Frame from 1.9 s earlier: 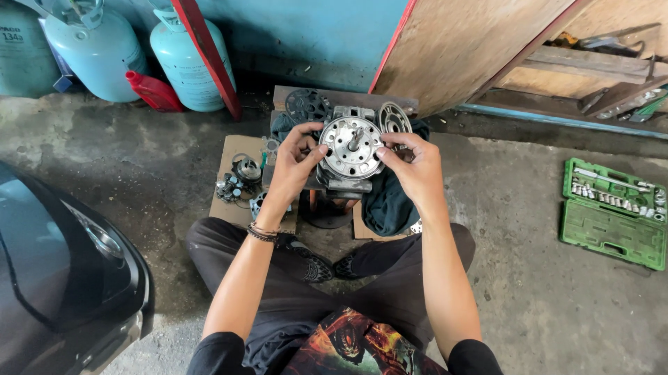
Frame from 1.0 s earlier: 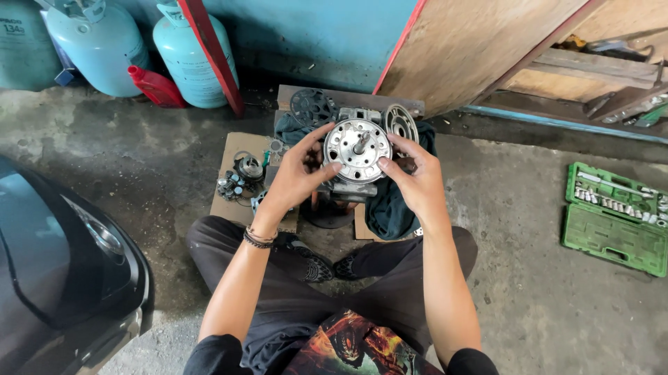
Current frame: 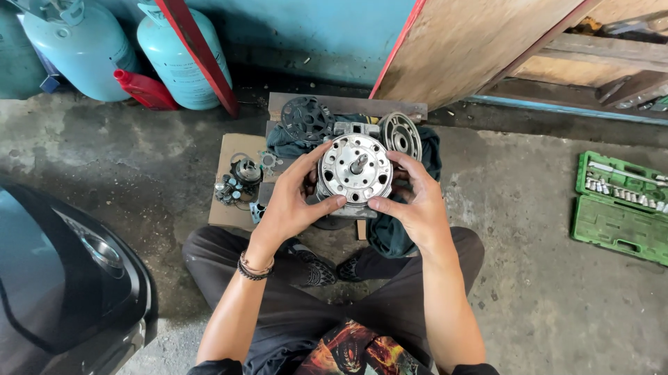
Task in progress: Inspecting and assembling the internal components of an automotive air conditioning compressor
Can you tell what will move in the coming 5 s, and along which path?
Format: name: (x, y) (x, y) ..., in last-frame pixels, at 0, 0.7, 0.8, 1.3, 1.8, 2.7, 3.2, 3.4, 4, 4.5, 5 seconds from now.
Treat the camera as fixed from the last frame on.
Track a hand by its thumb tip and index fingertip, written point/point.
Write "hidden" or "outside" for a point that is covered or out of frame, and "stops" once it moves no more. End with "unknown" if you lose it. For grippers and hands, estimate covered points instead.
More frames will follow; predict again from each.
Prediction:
round metal valve plate with holes: (355, 167) (358, 168) (358, 169) (356, 170) (358, 170) (368, 161) (324, 144) (269, 147) (285, 176) stops
left hand: (346, 198)/(331, 138) (349, 201)/(332, 141) (349, 202)/(333, 138) (343, 202)/(331, 141) (344, 202)/(331, 143) (361, 197)/(338, 112) (299, 154)/(283, 103) (254, 164)/(233, 129) (270, 180)/(264, 155) (284, 181)/(266, 158) (291, 179)/(264, 156)
right hand: (362, 205)/(386, 156) (365, 201)/(388, 153) (365, 201)/(387, 153) (366, 198)/(386, 155) (370, 196)/(390, 149) (375, 199)/(408, 128) (397, 175)/(406, 129) (380, 189)/(377, 169) (388, 173)/(381, 159) (383, 182)/(381, 147) (379, 187)/(381, 148)

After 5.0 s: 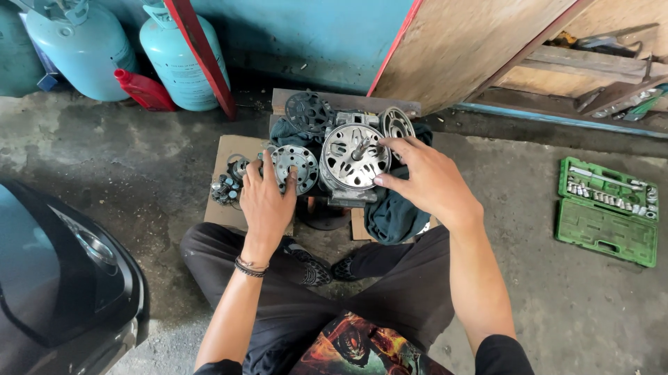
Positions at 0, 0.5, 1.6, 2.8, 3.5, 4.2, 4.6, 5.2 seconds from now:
thin metal reed valve disc with petal cutouts: (355, 156) (355, 156) (355, 154) (357, 153) (358, 149) (364, 135) (362, 138) (373, 136)
left hand: (292, 174)/(265, 151) (332, 188)/(333, 164) (340, 176)/(328, 160) (330, 167)/(334, 157) (329, 165)/(326, 135) (329, 148)/(325, 121) (324, 144)/(327, 137) (331, 153)/(332, 153)
right hand: (379, 179)/(381, 143) (378, 183)/(378, 152) (374, 191)/(377, 153) (381, 180)/(388, 148) (380, 176)/(389, 145) (394, 151)/(403, 129) (391, 152)/(403, 129) (357, 176)/(395, 124)

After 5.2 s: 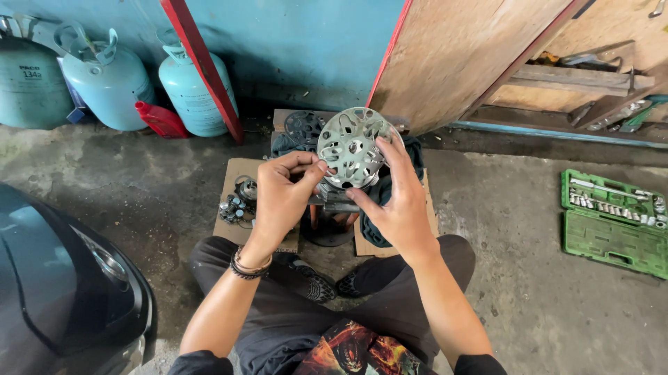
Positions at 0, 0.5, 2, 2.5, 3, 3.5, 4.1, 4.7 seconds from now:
thin metal reed valve disc with petal cutouts: (356, 147) (362, 156) (362, 157) (353, 137) (347, 152) (345, 159) stops
left hand: (323, 166)/(324, 166) (333, 169)/(334, 169) (324, 159)/(329, 157) (318, 133)/(325, 139) (314, 149)/(321, 156) (315, 155)/(318, 160) (315, 156)/(317, 161) (317, 156)/(314, 156)
right hand: (347, 186)/(378, 137) (335, 193)/(358, 162) (395, 158)/(392, 161) (383, 138)/(381, 140) (374, 153)/(374, 155) (373, 159)/(372, 159) (373, 162)/(373, 161) (375, 161)/(381, 163)

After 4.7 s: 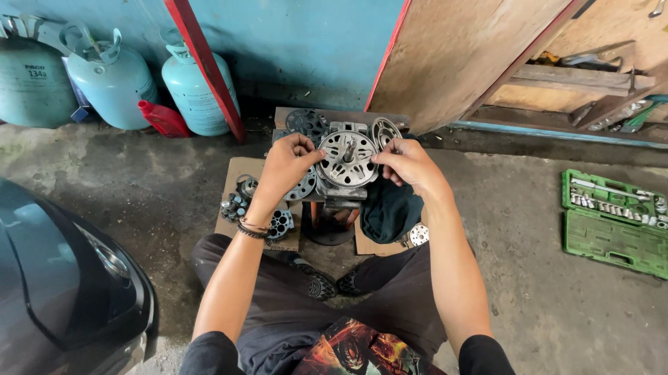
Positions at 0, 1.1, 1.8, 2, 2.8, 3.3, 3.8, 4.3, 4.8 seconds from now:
dark green rag: (391, 210) (381, 190) (371, 191) (381, 180) (378, 177) (384, 173) (371, 170) (366, 171) (373, 173)
left hand: (318, 152)/(315, 152) (357, 197)/(319, 146) (357, 197)/(324, 152) (347, 182)/(321, 156) stops
right hand: (375, 157)/(381, 160) (405, 157)/(405, 155) (366, 165)/(361, 159) (392, 153)/(383, 146) (362, 155)/(359, 155) (384, 148)/(378, 143) (338, 153)/(334, 152) (329, 157)/(325, 156) (348, 148)/(345, 149)

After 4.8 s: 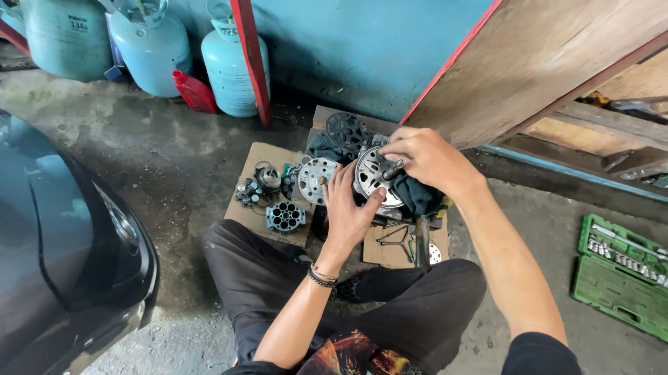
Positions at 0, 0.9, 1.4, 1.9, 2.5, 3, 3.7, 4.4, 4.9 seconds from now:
dark green rag: (416, 193) (404, 221) (396, 233) (394, 230) (379, 212) (381, 218) (424, 208) (403, 231) (423, 210)
left hand: (387, 191)/(361, 160) (381, 191)/(357, 160) (361, 188)/(356, 163) (358, 192)/(355, 162) (361, 196)/(356, 162) (361, 195)/(357, 163) (361, 198)/(357, 163) (368, 191)/(359, 162) (370, 190)/(354, 157)
right hand: (388, 159)/(384, 158) (401, 197)/(395, 191) (388, 215)/(386, 210) (384, 208)/(377, 206) (374, 191)/(371, 188) (370, 193)/(365, 191) (357, 190)/(353, 193) (398, 202)/(392, 198) (426, 177)/(424, 171)

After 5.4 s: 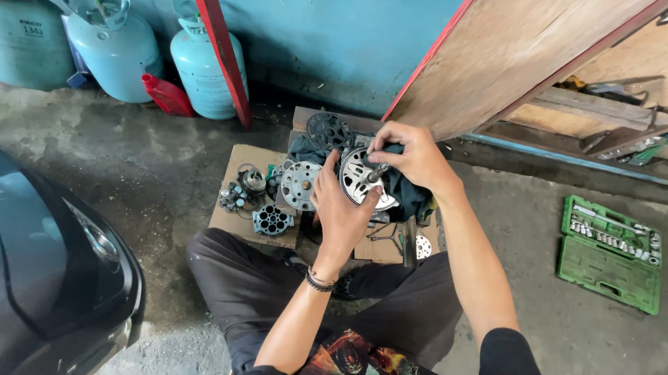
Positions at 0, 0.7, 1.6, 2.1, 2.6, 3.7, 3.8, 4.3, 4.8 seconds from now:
round metal valve plate with holes: (304, 186) (304, 186) (304, 186) (304, 186) (304, 186) (303, 182) (303, 180) (240, 173) (360, 202)
dark green rag: (411, 191) (398, 189) (414, 212) (420, 231) (415, 227) (441, 235) stops
left hand: (379, 191)/(337, 152) (378, 193)/(347, 163) (377, 188)/(344, 159) (376, 185)/(344, 155) (327, 187)/(316, 162) (287, 184)/(279, 181) (287, 184)/(281, 182) (219, 185)/(217, 184) (333, 203)/(324, 196)
right hand: (370, 160)/(375, 150) (350, 168)/(379, 159) (379, 156)/(404, 159) (397, 169)/(422, 178) (409, 180)/(413, 178) (445, 224)/(457, 216) (444, 226)/(455, 218) (458, 234)/(467, 229) (399, 231)/(392, 204)

